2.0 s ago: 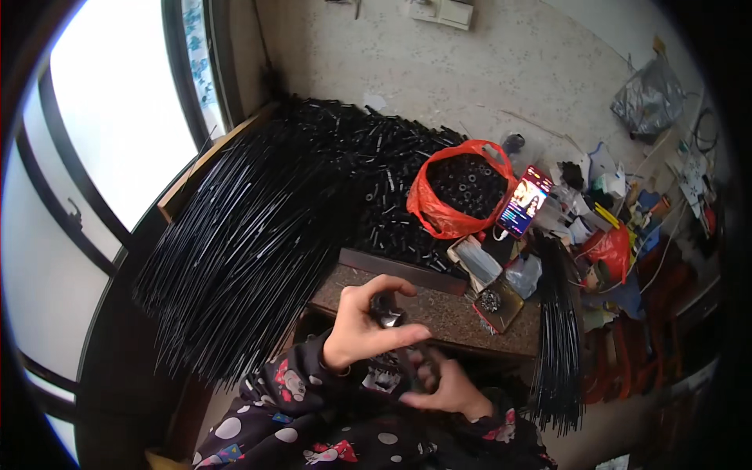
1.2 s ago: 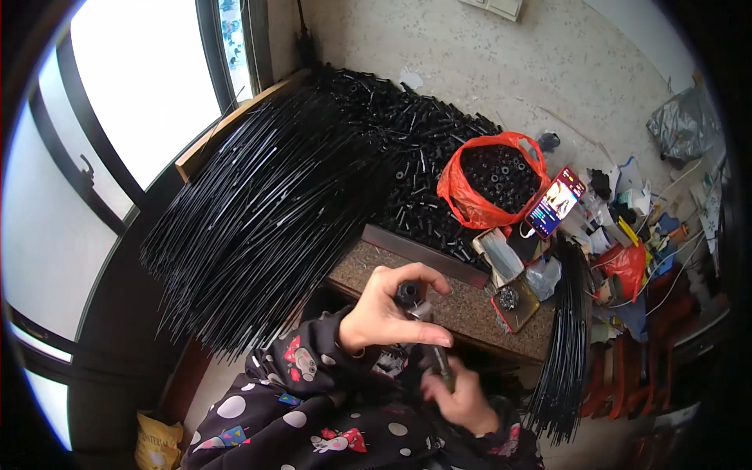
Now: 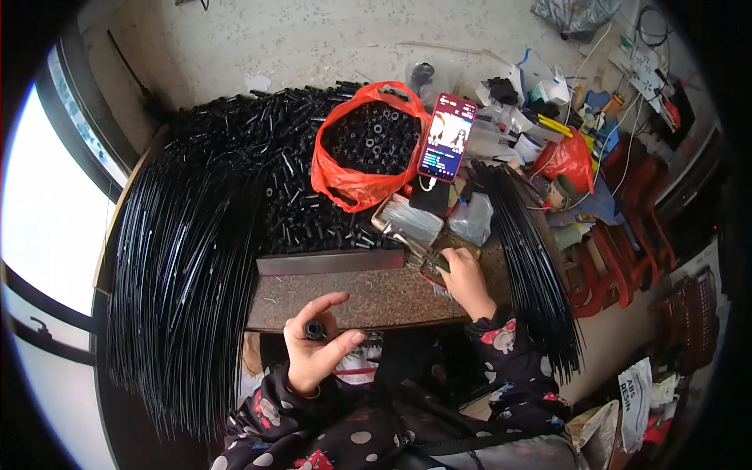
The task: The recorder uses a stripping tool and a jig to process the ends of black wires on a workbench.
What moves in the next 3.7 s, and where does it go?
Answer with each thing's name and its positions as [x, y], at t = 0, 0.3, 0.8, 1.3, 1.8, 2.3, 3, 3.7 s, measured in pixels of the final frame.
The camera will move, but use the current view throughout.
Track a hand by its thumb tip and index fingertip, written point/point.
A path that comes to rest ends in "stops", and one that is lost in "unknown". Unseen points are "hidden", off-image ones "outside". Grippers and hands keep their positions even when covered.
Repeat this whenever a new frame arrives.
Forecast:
green-handled pincers: [421, 253] [410, 250] [449, 223] [429, 315] [453, 359] [352, 372] [347, 375] [379, 302]
black rib assembly with plastic hub: [315, 330] [314, 326] [317, 354] [347, 363] [349, 359] [279, 343] [267, 349] [249, 345]
left hand: [360, 335]/[341, 297] [356, 331]/[342, 299] [357, 356]/[347, 332] [397, 375]/[367, 316] [392, 384]/[360, 306] [330, 370]/[313, 314] [315, 351]/[299, 317] [264, 331]/[277, 317]
right hand: [442, 269]/[445, 255] [441, 265]/[436, 254] [447, 256]/[456, 247] [370, 366]/[383, 342] [358, 361]/[384, 344] [378, 403]/[364, 387] [373, 397]/[360, 368] [389, 327]/[403, 306]

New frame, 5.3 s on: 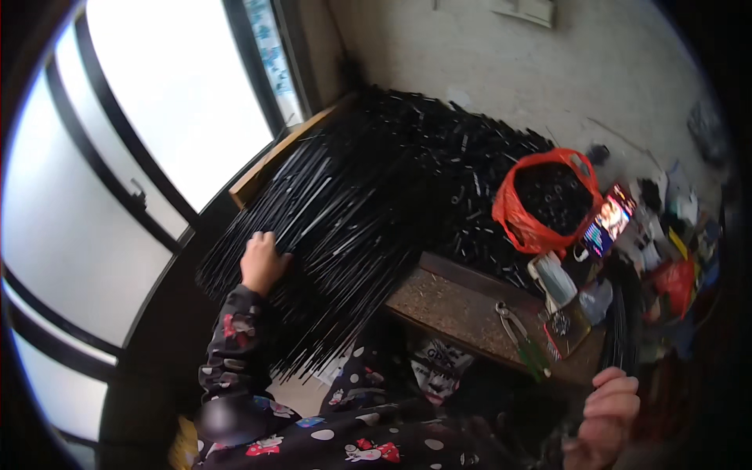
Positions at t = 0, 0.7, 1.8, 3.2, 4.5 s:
bundle of thin black ribs: hidden hidden [321, 152] [516, 260] [529, 248]
left hand: [277, 252]/[272, 249] [272, 252]/[264, 233] [301, 182]/[284, 195] [514, 263]/[523, 270] [534, 260]/[545, 260]

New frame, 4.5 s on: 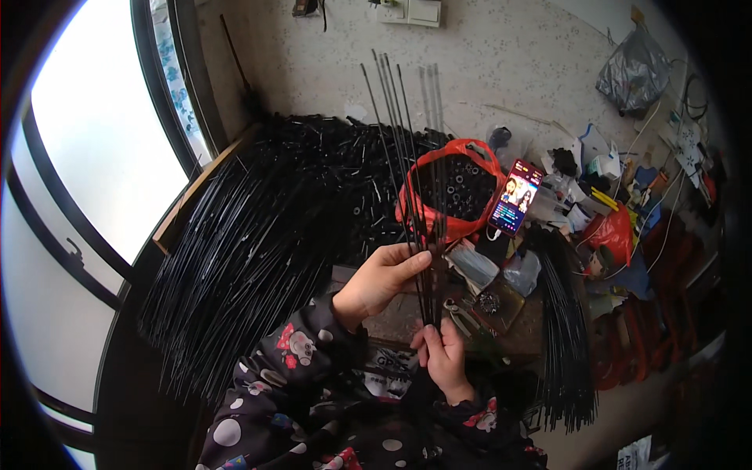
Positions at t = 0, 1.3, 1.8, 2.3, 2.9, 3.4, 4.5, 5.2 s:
bundle of thin black ribs: [423, 241] [427, 258] [413, 331] [399, 331] [400, 319] [396, 319] [400, 293] [391, 300]
thin silver binding wire: hidden hidden hidden hidden hidden hidden [448, 297] [440, 321]
left hand: [425, 251]/[440, 248] [434, 264]/[449, 265] [419, 357]/[430, 347] [401, 350]/[396, 307] [403, 367]/[429, 349] [405, 360]/[419, 347] [423, 324]/[431, 313] [430, 336]/[438, 323]
right hand: [427, 329]/[419, 325] [426, 329]/[436, 311] [443, 295]/[405, 307] [488, 279]/[412, 304] [430, 274]/[408, 268] [413, 353]/[403, 333] [460, 294]/[455, 287] [460, 333]/[453, 322]

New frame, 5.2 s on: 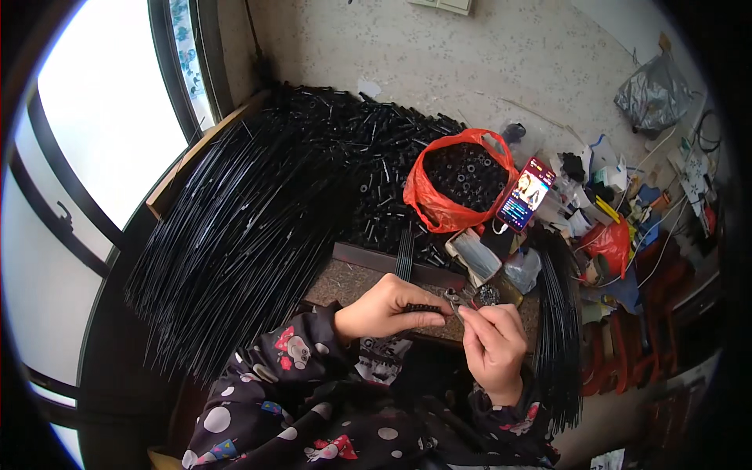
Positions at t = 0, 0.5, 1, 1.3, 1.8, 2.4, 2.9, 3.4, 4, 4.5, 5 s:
bundle of thin black ribs: [402, 282] [403, 284] [406, 283] [403, 304] [387, 324] [386, 319] [386, 320] [386, 320] [391, 316] [386, 322] [387, 323]
thin silver binding wire: [451, 308] [440, 314] [436, 298] [413, 309] hidden hidden hidden [367, 415] [374, 405] [366, 402] [367, 402]
left hand: [439, 322]/[448, 310] [441, 338]/[449, 317] [439, 343]/[443, 325] [411, 340]/[420, 302] [372, 351]/[398, 315] [379, 356]/[396, 312] unknown
right hand: [469, 323]/[465, 310] [465, 327]/[454, 314] [444, 328]/[436, 303] [442, 322]/[432, 306] [468, 252]/[467, 251] [432, 267]/[427, 265] [429, 268]/[425, 265] [438, 266]/[437, 261] [429, 266]/[423, 262] [476, 261]/[478, 258] [435, 271]/[431, 268]

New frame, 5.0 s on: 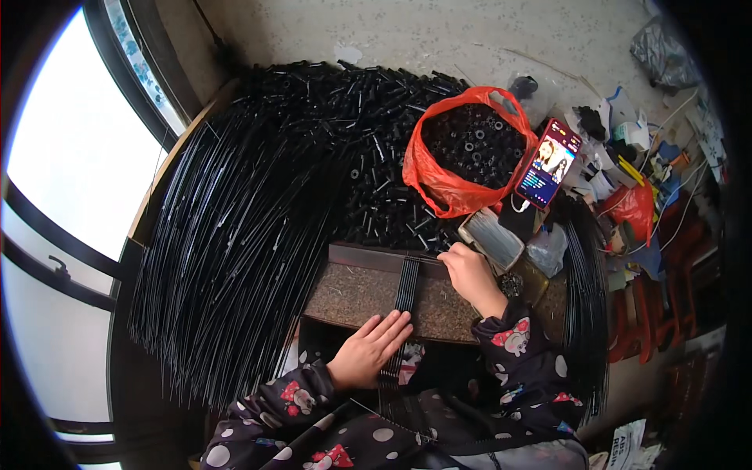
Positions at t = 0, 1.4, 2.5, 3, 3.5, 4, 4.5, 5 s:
bundle of thin black ribs: [398, 329] [400, 329] [404, 329] [404, 359] [365, 300] [530, 342] [419, 352] [409, 356]
thin silver binding wire: [425, 257] [417, 257] [419, 255] hidden hidden hidden hidden [407, 312]
left hand: [387, 364]/[410, 325] [394, 376]/[409, 325] [400, 377]/[413, 325] [406, 384]/[416, 336] [391, 306]/[397, 316] [434, 430]/[458, 387] [429, 400]/[436, 397] [398, 163]/[392, 153]
right hand: [448, 262]/[443, 259] [439, 254]/[434, 254] [433, 264]/[429, 246] [475, 444]/[453, 431] [399, 383]/[389, 359] [550, 324]/[523, 306] [430, 327]/[417, 322] [416, 315]/[405, 313]

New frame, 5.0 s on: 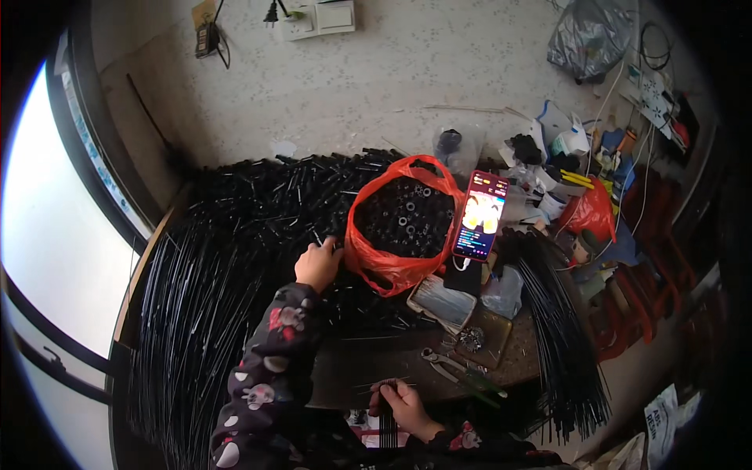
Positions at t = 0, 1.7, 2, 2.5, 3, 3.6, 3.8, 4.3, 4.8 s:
bundle of thin black ribs: [387, 423] [396, 431] [396, 440] [381, 454] [390, 449] [380, 456] stops
thin silver binding wire: [376, 385] [380, 398] [380, 403] [377, 407] [374, 411] stops
long black plastic runner: hidden hidden hidden [331, 375] [313, 387] [341, 405] [340, 400] [336, 406] [335, 426]
small black plastic hub: hidden hidden hidden [345, 375] [327, 389] [367, 408] stops
left hand: [343, 252]/[337, 242] [321, 301]/[319, 297] [341, 378]/[342, 371] [351, 379]/[351, 371] [338, 394]/[339, 383] [357, 417]/[361, 404] [358, 416]/[359, 402] [356, 419]/[358, 408] [366, 428]/[362, 408]
right hand: [385, 386]/[374, 386] [397, 401]/[387, 397] [400, 404]/[392, 401] [383, 417]/[380, 414] [388, 414]/[384, 411] [381, 419]/[385, 411] stops

